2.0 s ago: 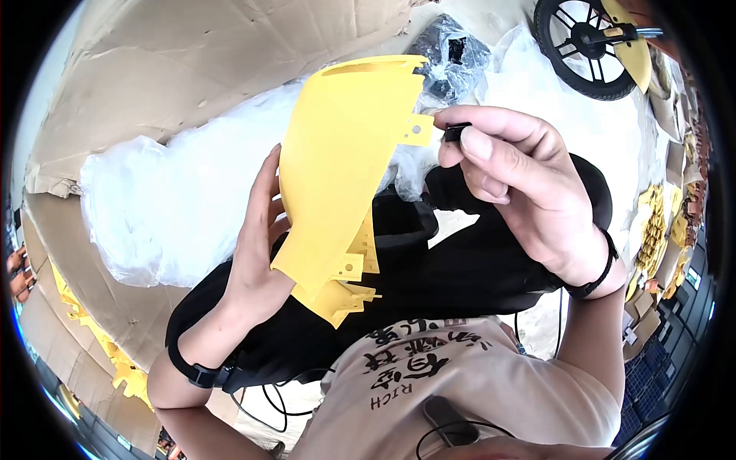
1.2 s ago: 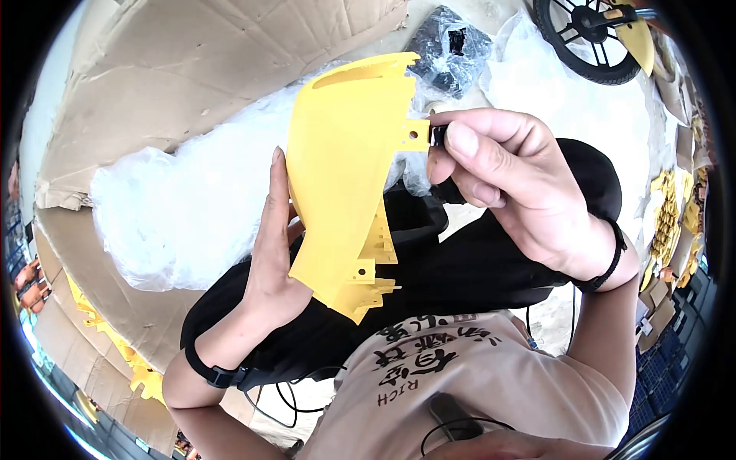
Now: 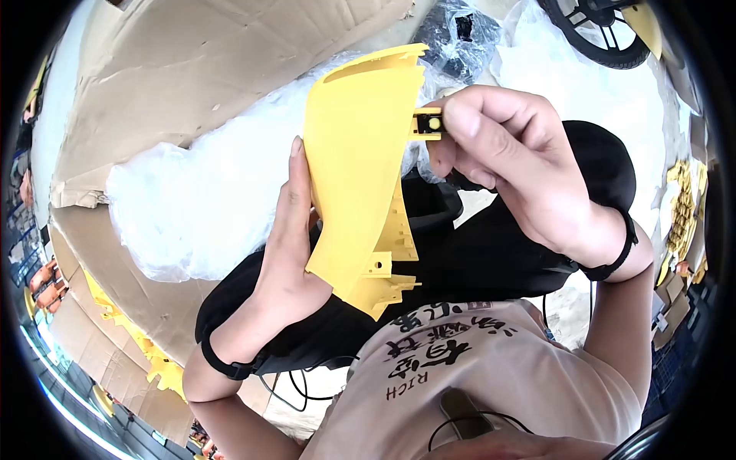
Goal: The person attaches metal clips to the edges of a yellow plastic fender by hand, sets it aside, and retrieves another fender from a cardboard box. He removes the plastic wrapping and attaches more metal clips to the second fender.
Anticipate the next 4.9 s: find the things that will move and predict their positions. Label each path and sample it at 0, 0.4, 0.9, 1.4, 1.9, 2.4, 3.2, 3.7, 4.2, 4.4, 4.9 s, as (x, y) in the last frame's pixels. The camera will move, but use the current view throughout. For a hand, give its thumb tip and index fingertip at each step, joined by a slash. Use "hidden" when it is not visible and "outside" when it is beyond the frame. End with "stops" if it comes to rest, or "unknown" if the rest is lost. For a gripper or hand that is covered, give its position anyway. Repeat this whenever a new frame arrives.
yellow plastic fender: (359, 172) (366, 188) (369, 198) (342, 189) (322, 184) (329, 185) (329, 154) (341, 159) (351, 166) (359, 165) (351, 169)
black metal clip: (429, 123) (430, 134) (419, 145) (368, 83) (306, 58) (329, 62) (396, 63) (411, 74) (429, 82) (441, 107) (411, 58)
black metal clip: hidden hidden hidden (445, 174) (412, 175) (399, 170) (379, 213) (379, 224) (380, 236) (378, 241) (366, 220)
left hand: (358, 227)/(287, 142) (364, 250)/(301, 141) (367, 253)/(310, 152) (327, 225)/(288, 138) (298, 208)/(270, 135) (305, 211)/(278, 140) (329, 199)/(260, 125) (338, 201)/(265, 123) (335, 195)/(267, 124) (344, 200)/(274, 123) (343, 204)/(289, 122)
right hand: (455, 114)/(421, 131) (455, 119)/(386, 117) (445, 126)/(420, 167) (439, 135)/(379, 122) (420, 168)/(380, 128) (410, 168)/(374, 136) (394, 210)/(383, 207) (392, 222)/(390, 218) (391, 233)/(396, 235) (386, 237)/(395, 239) (386, 218)/(373, 218)

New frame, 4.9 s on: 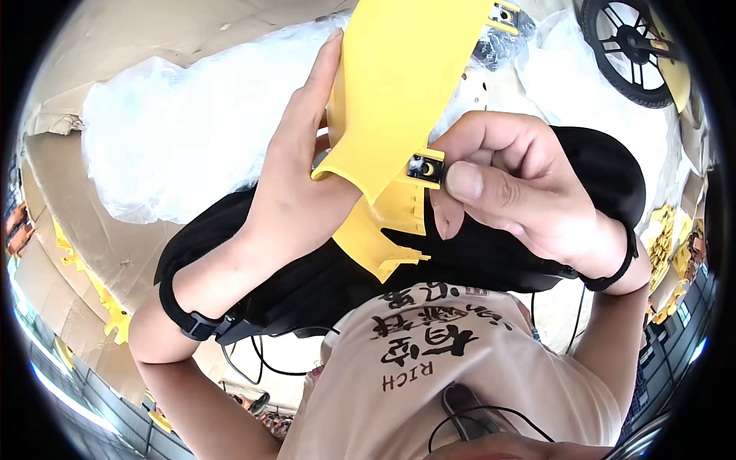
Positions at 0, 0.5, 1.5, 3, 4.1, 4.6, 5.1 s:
yellow plastic fender: (397, 109) (358, 134) (362, 164) (366, 180) (374, 194) (377, 177) (363, 160)
black metal clip: (504, 15) (419, 8) hidden hidden hidden hidden hidden
black metal clip: (425, 168) (385, 114) (362, 24) (388, 32) hidden (341, 49) (314, 46)
black metal clip: hidden (463, 145) (451, 132) (400, 204) (388, 226) (404, 174) (379, 168)
left hand: (372, 149)/(336, 35) (333, 150)/(313, 68) (332, 104)/(355, 115) (333, 115)/(359, 127) (341, 121)/(368, 135) (324, 112)/(350, 119) (311, 107)/(333, 115)
right hand: (458, 171)/(430, 169) (468, 117)/(433, 105) (465, 127)/(422, 111) (415, 206)/(412, 196) (407, 218)/(382, 208) (414, 168)/(380, 157) (476, 160)/(412, 99)

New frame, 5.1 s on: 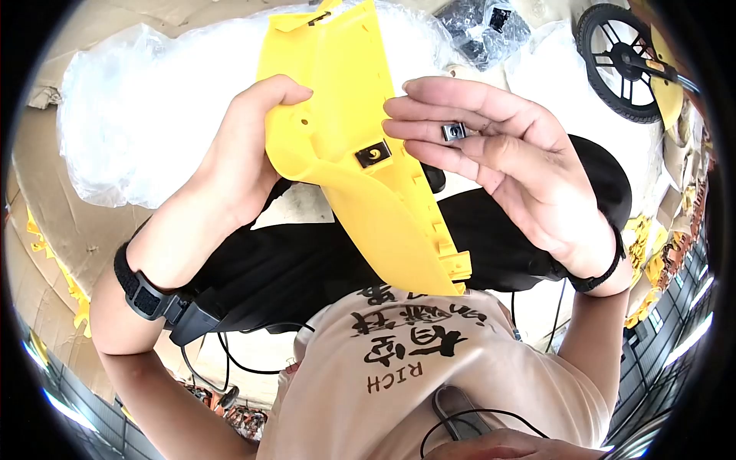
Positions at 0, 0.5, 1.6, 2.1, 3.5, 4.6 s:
yellow plastic fender: (357, 144) (335, 130) (311, 114) (307, 116) (320, 113) (257, 156)
black metal clip: (319, 18) (287, 9) (232, 6) (231, 9) (232, 20) (148, 7)
black metal clip: (373, 154) (335, 116) (295, 88) (291, 94) (293, 95) (307, 124)
black metal clip: (453, 131) (485, 120) (445, 165) (438, 165) (426, 167) (432, 213)
left hand: (307, 81)/(328, 94) (281, 65)/(308, 78) (240, 61)/(266, 67) (239, 63)/(266, 66) (248, 74)/(276, 73) (193, 128)/(228, 76)
right hand: (482, 152)/(421, 82) (508, 99)/(465, 97) (463, 155)/(446, 156) (454, 157)/(448, 170) (453, 140)/(418, 102) (418, 245)/(389, 113)

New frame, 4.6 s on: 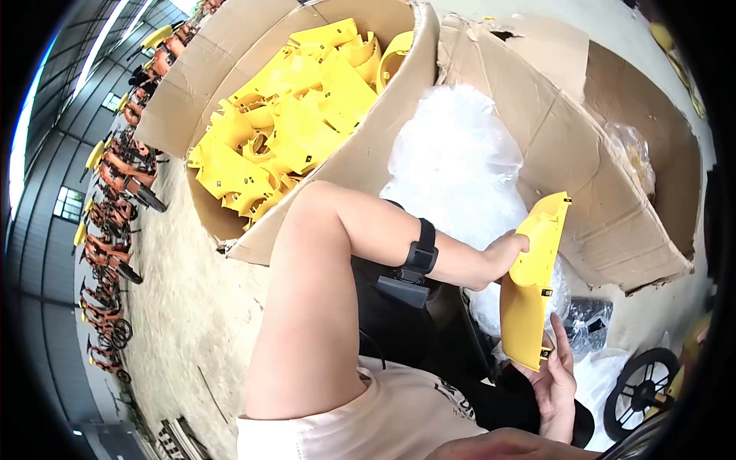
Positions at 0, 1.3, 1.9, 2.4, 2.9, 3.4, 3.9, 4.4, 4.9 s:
yellow plastic fender: (531, 282) (390, 8) (390, 8) (390, 8) (379, 25) (371, 28) (362, 29) (340, 31) hidden
left hand: (527, 246)/(530, 240) outside/(321, 0) (640, 338)/(649, 324) (478, 23)/(478, 7) (365, 60)/(355, 61) (358, 51)/(354, 49) (342, 35)/(327, 28) (409, 64)/(410, 55) (618, 129)/(626, 115)
right hand: (556, 346)/(556, 314) (567, 342)/(568, 313) (556, 352)/(566, 323) (559, 359)/(570, 330) (550, 341)/(557, 314) (545, 341)/(553, 313) (546, 355)/(557, 327) stops

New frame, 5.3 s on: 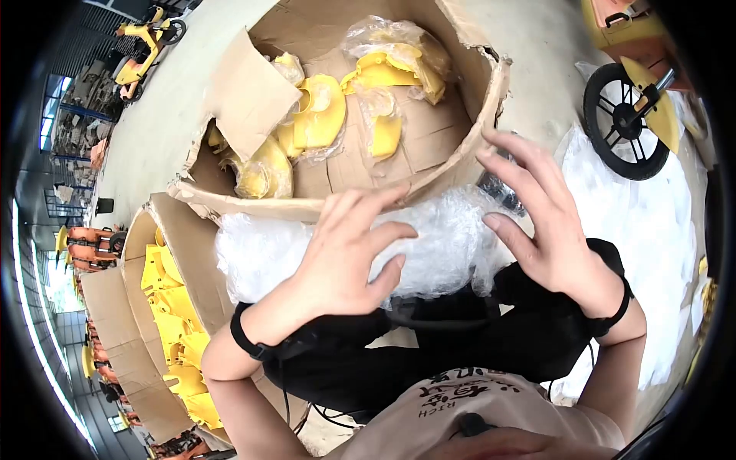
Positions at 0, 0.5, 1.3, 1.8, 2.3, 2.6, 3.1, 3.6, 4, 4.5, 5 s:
large open cardboard box: (345, 115) (359, 137) (377, 154) (368, 151) (369, 150) (368, 150) (363, 148) (362, 140) (361, 119) (337, 152) (437, 68)
yellow plastic fender: (379, 74) (379, 74) (379, 74) (382, 92) (383, 87) (405, 94) (422, 122) (403, 84) (378, 63) (265, 38) (86, 139)
yellow fender in plastic wrap: (423, 69) (423, 69) (418, 79) (414, 135) (414, 141) (425, 152) (434, 163) (415, 147) (374, 132) (303, 81) (368, 406)
left hand: (394, 253)/(406, 224) (394, 106)/(400, 100) (438, 91)/(435, 95) (412, 144)/(399, 139) (406, 103)/(393, 102) (420, 131)/(417, 130) (452, 154)/(438, 141) (413, 121)/(400, 115) (373, 85)/(373, 88) outside outside/(117, 416)
right hand: (497, 219)/(487, 160) (471, 240)/(450, 208) (477, 221)/(444, 198) (477, 221)/(447, 195) (479, 221)/(448, 193) (480, 219)/(449, 193) (478, 240)/(451, 200) (480, 219)/(450, 184) (483, 210)/(451, 170) (465, 205)/(434, 159) (528, 166)/(531, 123)

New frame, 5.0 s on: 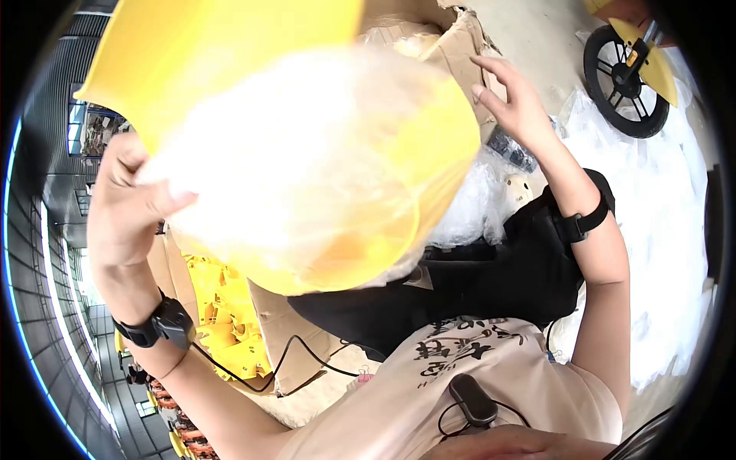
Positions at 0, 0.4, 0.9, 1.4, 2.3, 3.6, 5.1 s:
large open cardboard box: (425, 40) (336, 108) stops
yellow plastic fender: (219, 52) (506, 158) (463, 189) (431, 188) (431, 152) (410, 170) (432, 169)
yellow fender in plastic wrap: (333, 178) (412, 192) (415, 169) (419, 203) (394, 200) stops
left hand: (185, 192)/(195, 141) (402, 253)/(402, 233) (407, 211)/(418, 196) (409, 209)/(417, 191) (208, 151)/(215, 152) (194, 255)/(189, 247) (420, 229)/(406, 182)
right hand: (478, 86)/(475, 56) (515, 88)/(516, 70) (522, 92)/(520, 81) (443, 209)/(432, 196) (443, 160)/(449, 157) (435, 184)/(439, 175) (430, 234)/(425, 217)

